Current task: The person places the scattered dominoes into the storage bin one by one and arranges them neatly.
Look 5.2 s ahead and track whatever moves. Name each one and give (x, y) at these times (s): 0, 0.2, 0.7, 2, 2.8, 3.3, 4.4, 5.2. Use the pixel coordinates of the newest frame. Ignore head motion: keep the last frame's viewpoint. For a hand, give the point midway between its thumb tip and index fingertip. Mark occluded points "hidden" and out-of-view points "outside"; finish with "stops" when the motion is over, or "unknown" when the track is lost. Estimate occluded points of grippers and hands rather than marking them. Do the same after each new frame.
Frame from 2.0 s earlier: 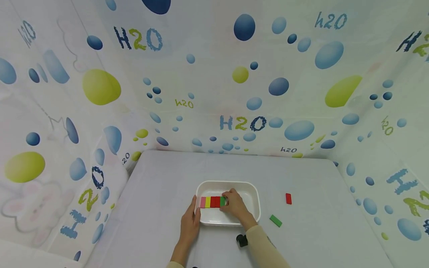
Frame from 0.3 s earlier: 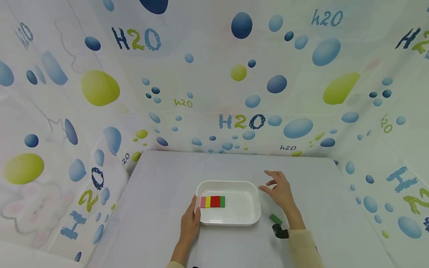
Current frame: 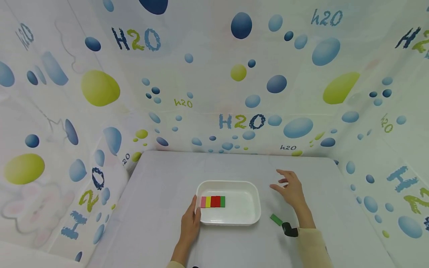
red domino: (289, 198) (289, 198) (289, 198) (289, 197) (291, 196) (292, 197) (297, 196) (290, 187)
right hand: (269, 178) (275, 177) (283, 183) (283, 198) (284, 197) (285, 198) (291, 196) (283, 186)

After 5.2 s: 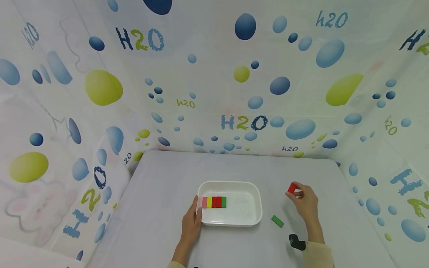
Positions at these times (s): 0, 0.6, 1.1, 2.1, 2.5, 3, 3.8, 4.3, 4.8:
red domino: (292, 188) (277, 183) (260, 184) (237, 191) (232, 194) (230, 197) (230, 200) stops
right hand: (285, 188) (269, 182) (252, 184) (230, 192) (224, 195) (223, 199) (222, 202) stops

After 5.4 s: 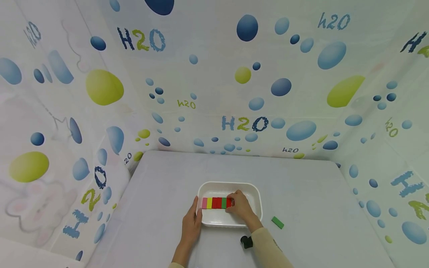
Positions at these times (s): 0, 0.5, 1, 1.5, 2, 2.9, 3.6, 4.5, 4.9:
right hand: (221, 204) (221, 204) (222, 203) (225, 197) (234, 192) (263, 197) (271, 205) (270, 217) (268, 219)

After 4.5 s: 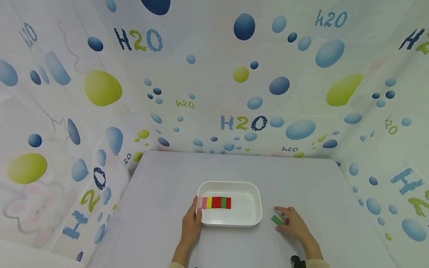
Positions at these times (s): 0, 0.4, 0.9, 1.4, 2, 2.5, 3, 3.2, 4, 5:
green domino: (278, 220) (278, 220) (277, 220) (275, 220) (276, 215) (279, 207) (281, 194) (280, 190) (263, 183) (242, 190)
right hand: (270, 218) (268, 220) (269, 222) (268, 221) (269, 217) (273, 207) (274, 195) (273, 191) (256, 184) (234, 192)

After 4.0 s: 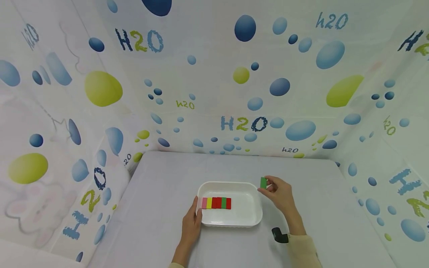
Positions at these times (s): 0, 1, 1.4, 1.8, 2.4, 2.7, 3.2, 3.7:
green domino: (263, 183) (242, 190) (239, 194) (237, 198) (235, 201) stops
right hand: (256, 184) (234, 192) (231, 196) (229, 200) (227, 204) stops

